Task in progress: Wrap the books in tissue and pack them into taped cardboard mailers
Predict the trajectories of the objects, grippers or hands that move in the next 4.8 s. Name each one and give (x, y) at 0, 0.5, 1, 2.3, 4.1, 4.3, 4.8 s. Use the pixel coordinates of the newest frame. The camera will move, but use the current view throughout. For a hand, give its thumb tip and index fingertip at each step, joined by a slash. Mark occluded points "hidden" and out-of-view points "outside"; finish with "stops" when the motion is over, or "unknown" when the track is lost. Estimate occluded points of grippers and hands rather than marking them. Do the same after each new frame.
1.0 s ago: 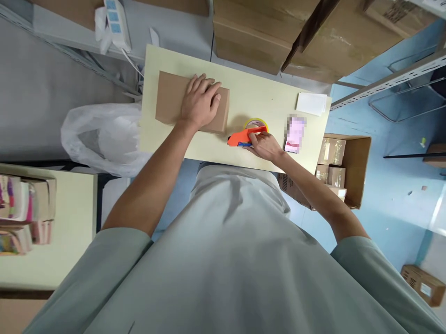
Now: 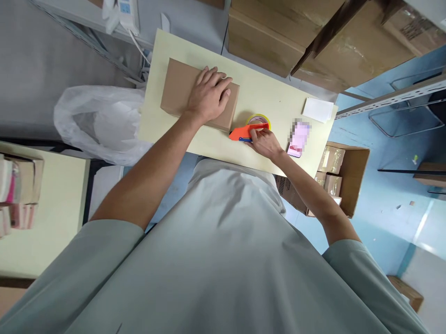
small brown cardboard mailer box: (199, 95) (202, 97) (206, 102) (211, 98) (207, 108) (209, 106) (202, 98)
orange and blue tape dispenser: (250, 130) (250, 129) (247, 145) (253, 112) (256, 117) (247, 119) (226, 142)
left hand: (230, 95)/(232, 78) (235, 99)/(239, 89) (235, 104)/(239, 98) (237, 113)/(240, 109) (231, 103)/(228, 101) (231, 105)/(229, 99) (230, 119)/(228, 111)
right hand: (243, 140)/(249, 131) (243, 139)/(248, 130) (244, 152)/(248, 143) (259, 114)/(259, 107) (256, 118)/(260, 113) (250, 122)/(251, 116) (231, 146)/(224, 144)

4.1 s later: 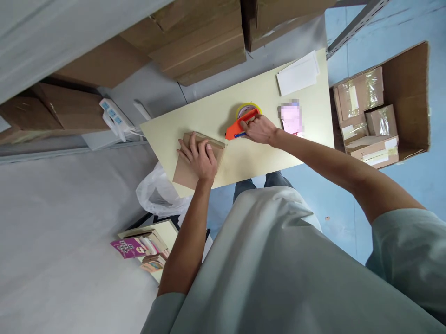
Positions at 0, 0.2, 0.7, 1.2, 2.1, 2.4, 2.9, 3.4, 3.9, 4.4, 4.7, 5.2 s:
small brown cardboard mailer box: (198, 162) (197, 161) (189, 160) (189, 160) (203, 164) (204, 164) (205, 163) (200, 168) (200, 186) (200, 186) (199, 175) (204, 157)
orange and blue tape dispenser: (242, 123) (236, 130) (231, 163) (239, 132) (232, 168) (238, 155) (236, 126) (229, 90) outside outside hidden hidden
left hand: (209, 145)/(209, 140) (210, 149)/(208, 139) (217, 158)/(213, 147) (217, 158)/(217, 150) (208, 144)/(209, 142) (213, 146)/(215, 145) (214, 146)/(216, 146) (215, 148)/(219, 146) outside (89, 94)/(90, 35) (183, 186)/(173, 182) (210, 181)/(207, 179)
right hand: (238, 134)/(241, 123) (237, 140)/(235, 131) (234, 170)/(229, 168) (242, 138)/(238, 133) (238, 171)/(233, 171) (245, 157)/(239, 155) (241, 132)/(236, 130) unknown

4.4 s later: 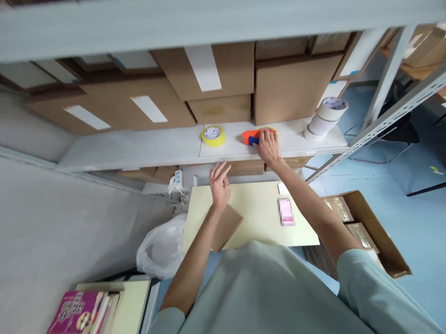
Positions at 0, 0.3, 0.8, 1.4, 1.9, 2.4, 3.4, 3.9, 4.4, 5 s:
small brown cardboard mailer box: (224, 227) (222, 224) (229, 214) (248, 214) (249, 216) (245, 211) stops
white shipping label: (283, 188) (283, 188) (283, 188) (283, 188) (283, 188) (283, 188) (283, 188) (283, 188) (287, 185) (291, 183)
left hand: (223, 175)/(232, 166) (208, 230)/(200, 227) (226, 233)/(222, 233) (249, 213)/(231, 210) (231, 213)/(231, 215) (223, 218)/(225, 214) (228, 218)/(229, 209) (274, 193)/(276, 187) (278, 191)/(278, 183) (287, 179)/(284, 183)
right hand: (255, 141)/(260, 133) (251, 197)/(251, 193) (252, 216)/(248, 209) (255, 212)/(265, 215) (266, 216)/(268, 217) (261, 221)/(262, 222) (283, 212)/(282, 209) (296, 189)/(297, 191) (297, 187)/(295, 190) (292, 190)/(293, 183)

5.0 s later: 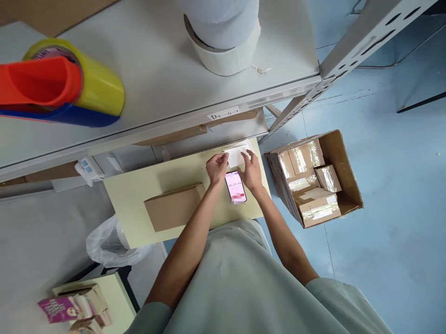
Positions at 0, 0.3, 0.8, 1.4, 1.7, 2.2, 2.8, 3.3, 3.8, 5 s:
white shipping label: (237, 155) (243, 151) (259, 149) (278, 165) (259, 186) (198, 230) (83, 294) outside (41, 311) (60, 317)
left hand: (229, 151)/(228, 156) (235, 147)/(239, 150) (242, 162)/(247, 149) (251, 164)/(249, 151) (234, 196)/(240, 197) (183, 258)/(187, 252) (83, 308)/(97, 301) outside/(58, 333) (66, 280)/(74, 276) (48, 304)/(53, 275)
right hand: (240, 165)/(241, 153) (248, 156)/(245, 156) (272, 148)/(269, 151) (292, 170)/(285, 174) (279, 190)/(275, 192) (224, 221)/(229, 223) (104, 294)/(115, 282) outside (40, 332)/(71, 320) (63, 327)/(88, 314)

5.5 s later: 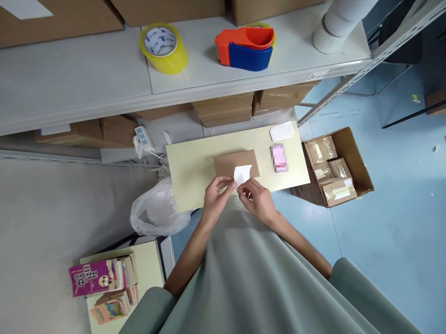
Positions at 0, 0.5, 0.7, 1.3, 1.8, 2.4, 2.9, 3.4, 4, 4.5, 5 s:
white shipping label: (242, 174) (248, 170) (250, 172) (249, 175) (242, 181) (238, 167) stops
left hand: (236, 182)/(230, 180) (235, 174)/(232, 173) (237, 174)/(234, 173) (238, 178)/(236, 178) (232, 182)/(230, 186) (227, 169)/(228, 172) (226, 168)/(228, 171) (227, 169)/(228, 172) (227, 169)/(229, 171) (227, 171)/(229, 172) (227, 174)/(217, 167)
right hand: (239, 190)/(237, 192) (266, 170)/(265, 174) (269, 167)/(268, 171) (266, 171)/(267, 177) (253, 178)/(258, 184) (252, 165)/(252, 169) (253, 166)/(252, 169) (252, 170)/(255, 170) (235, 165)/(237, 167) (231, 173)/(234, 173) (225, 165)/(232, 171)

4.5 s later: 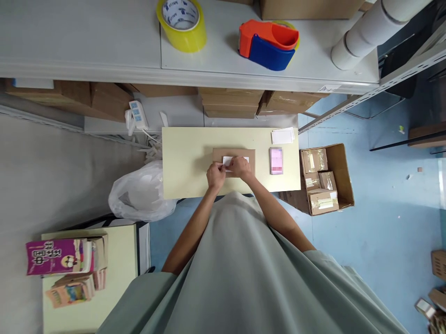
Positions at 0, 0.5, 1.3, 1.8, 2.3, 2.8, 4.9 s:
small brown cardboard mailer box: (233, 163) (233, 163) (232, 166) (236, 163) (242, 171) (261, 197) (358, 159)
white shipping label: (236, 164) (234, 164) (233, 167) (235, 165) (240, 172) (261, 198) (358, 159)
left hand: (223, 166)/(225, 166) (222, 168)/(213, 160) (221, 171)/(212, 162) (225, 170)/(212, 163) (233, 177)/(222, 175) (254, 208)/(248, 205) (323, 182)/(316, 174)
right hand: (226, 168)/(230, 168) (222, 159)/(229, 166) (222, 162)/(227, 169) (249, 160)/(249, 164) (254, 175)/(260, 172) (276, 201)/(276, 196) (346, 176)/(333, 174)

